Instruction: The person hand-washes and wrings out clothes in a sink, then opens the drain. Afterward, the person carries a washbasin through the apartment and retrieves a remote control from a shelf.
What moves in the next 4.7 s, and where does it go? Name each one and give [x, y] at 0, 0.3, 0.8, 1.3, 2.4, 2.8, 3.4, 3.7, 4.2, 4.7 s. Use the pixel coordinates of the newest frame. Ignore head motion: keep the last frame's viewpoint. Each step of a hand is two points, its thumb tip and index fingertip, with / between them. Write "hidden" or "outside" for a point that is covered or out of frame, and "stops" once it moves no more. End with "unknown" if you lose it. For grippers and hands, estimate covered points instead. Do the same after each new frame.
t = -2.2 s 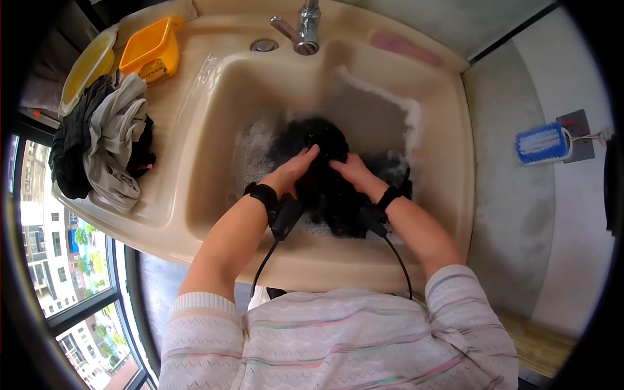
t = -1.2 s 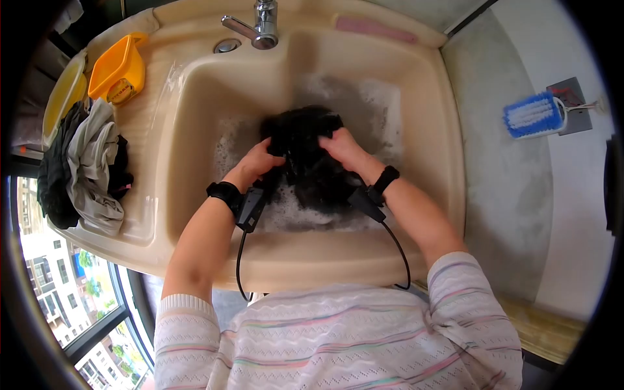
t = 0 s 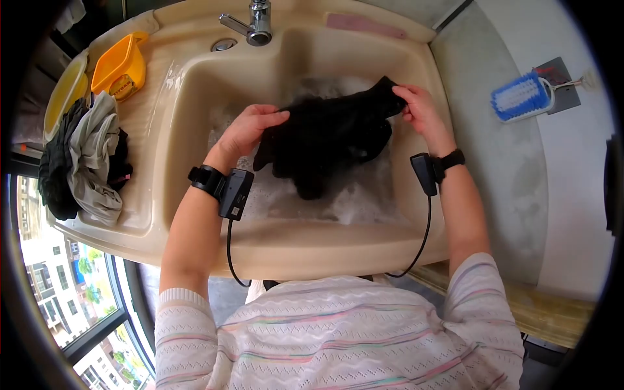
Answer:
black garment: [324, 132] [314, 152] [313, 164] [311, 147] [300, 157] [317, 152] [311, 141] [289, 143] [288, 170] [292, 190]
left hand: [287, 115]/[288, 114] [298, 134]/[296, 135] [285, 164]/[279, 151] [262, 106]/[262, 100] [251, 150]/[261, 146] [290, 146]/[300, 132] [240, 110]/[227, 122] [192, 90]/[202, 90] [227, 146]/[224, 153] [272, 102]/[284, 119]
right hand: [396, 89]/[393, 87] [310, 136]/[307, 106] [317, 144]/[313, 124] [365, 153]/[379, 154] [333, 129]/[337, 123] [337, 106]/[337, 106] [399, 92]/[399, 85] [389, 100]/[381, 93] [353, 159]/[344, 159] [264, 158]/[266, 139]

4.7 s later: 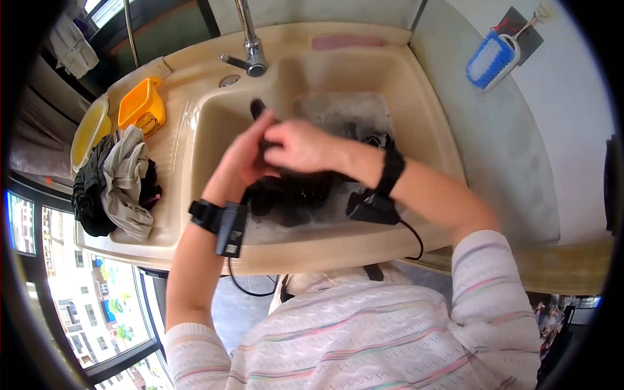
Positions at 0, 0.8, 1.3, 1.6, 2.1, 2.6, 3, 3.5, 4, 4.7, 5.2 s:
black garment: [297, 185] [202, 58] [161, 118] [277, 143] [291, 149] [287, 155] [287, 171] [295, 146] [277, 169] [339, 142] [319, 154]
right hand: [269, 159]/[270, 146] [283, 150]/[264, 108] [323, 151]/[320, 143] [338, 138]/[333, 116] [367, 117]/[346, 106] [298, 100]/[276, 65] [295, 176]/[279, 116] [305, 124]/[298, 96] [301, 207]/[269, 168] [355, 90]/[339, 89] [328, 113]/[324, 110]

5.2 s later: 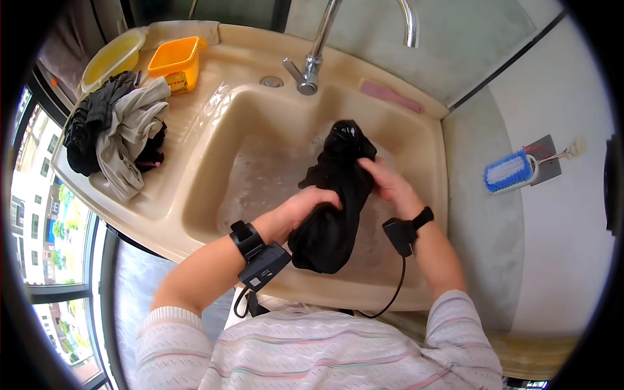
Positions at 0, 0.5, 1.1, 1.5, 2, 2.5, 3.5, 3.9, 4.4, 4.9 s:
black garment: [334, 195] [369, 198] [343, 214] [336, 239] [336, 202] [339, 192] [294, 164] [96, 105] [86, 117] [104, 110]
left hand: [336, 199]/[340, 200] [354, 197]/[388, 213] [319, 234]/[318, 227] [304, 247]/[306, 237] [297, 255]/[314, 224] [302, 162]/[331, 141] [232, 149]/[246, 121] [74, 116]/[67, 89] [58, 115]/[50, 99] [62, 110]/[54, 90]
right hand: [356, 161]/[351, 154] [421, 152]/[395, 135] [370, 187]/[354, 166] [338, 232]/[327, 210] [371, 162]/[371, 151] [349, 180]/[328, 180] [331, 174]/[315, 168] [321, 188]/[320, 179] [314, 198]/[312, 195] [318, 200]/[315, 189]

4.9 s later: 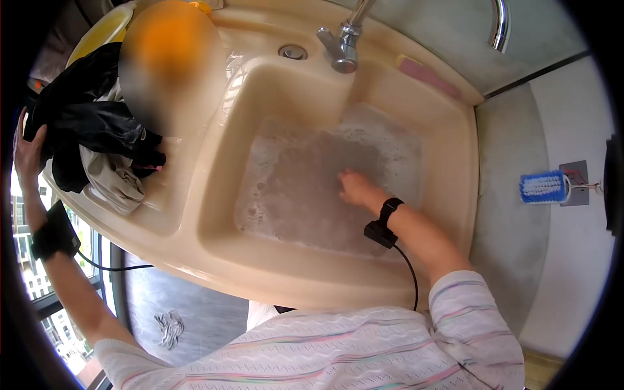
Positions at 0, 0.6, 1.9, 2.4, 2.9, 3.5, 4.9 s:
round metal drain stopper: hidden [345, 167] hidden [262, 42] stops
right hand: [344, 187]/[340, 175] [352, 164]/[357, 163] outside [166, 44]/[158, 22] [171, 59]/[153, 27] [337, 293]/[334, 265] [370, 278]/[371, 285]

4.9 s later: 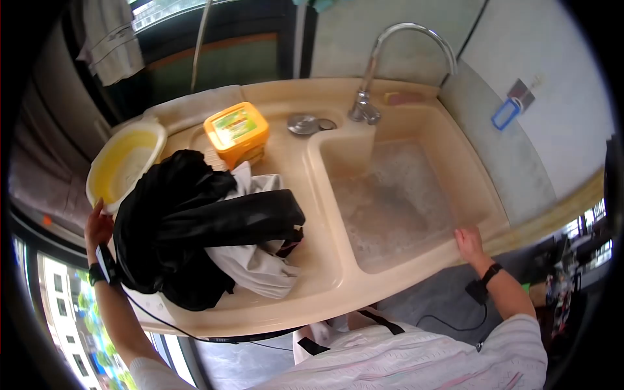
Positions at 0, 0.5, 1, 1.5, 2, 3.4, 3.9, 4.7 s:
yellow and white washbasin: [125, 166] [93, 167] [149, 70] [458, 143] [453, 154] [514, 240] [521, 301] [543, 276]
left hand: [99, 197]/[106, 195] [69, 211]/[73, 202] [47, 177]/[39, 155] [448, 192]/[426, 156] [439, 160]/[436, 135] [513, 276]/[506, 257] [527, 289]/[525, 287] [537, 259]/[536, 260]
right hand: [456, 230]/[460, 235] [460, 229]/[462, 235] [463, 230]/[463, 238] [460, 234]/[460, 239] [461, 233]/[458, 238] [505, 343]/[505, 340] [514, 354]/[519, 348] [540, 298]/[543, 290]

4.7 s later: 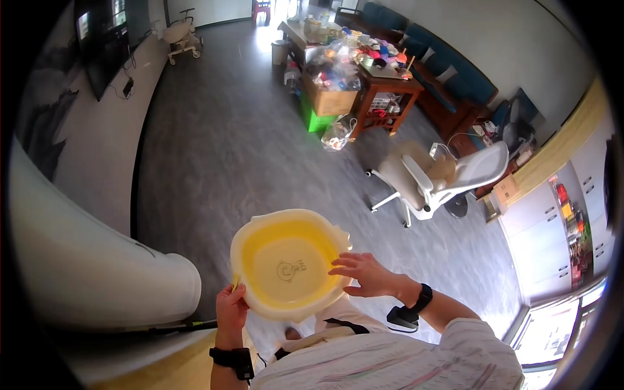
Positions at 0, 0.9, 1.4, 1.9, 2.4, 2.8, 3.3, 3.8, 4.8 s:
yellow and white washbasin: [291, 264] [240, 87] [248, 42] [232, 27] [242, 14] [233, 9] [235, 3] [228, 1] [214, 0]
left hand: [240, 283]/[244, 277] [211, 98]/[217, 103] [225, 51]/[226, 52] [212, 35]/[214, 35] [228, 18]/[230, 18] [220, 12]/[221, 13] [225, 5]/[226, 6] [219, 5]/[219, 6] [204, 7]/[204, 7]
right hand: [347, 286]/[331, 270] [264, 80]/[262, 76] [263, 36]/[263, 34] [244, 22]/[244, 21] [253, 11]/[254, 11] [243, 7]/[243, 7] [243, 1]/[244, 0] outside outside

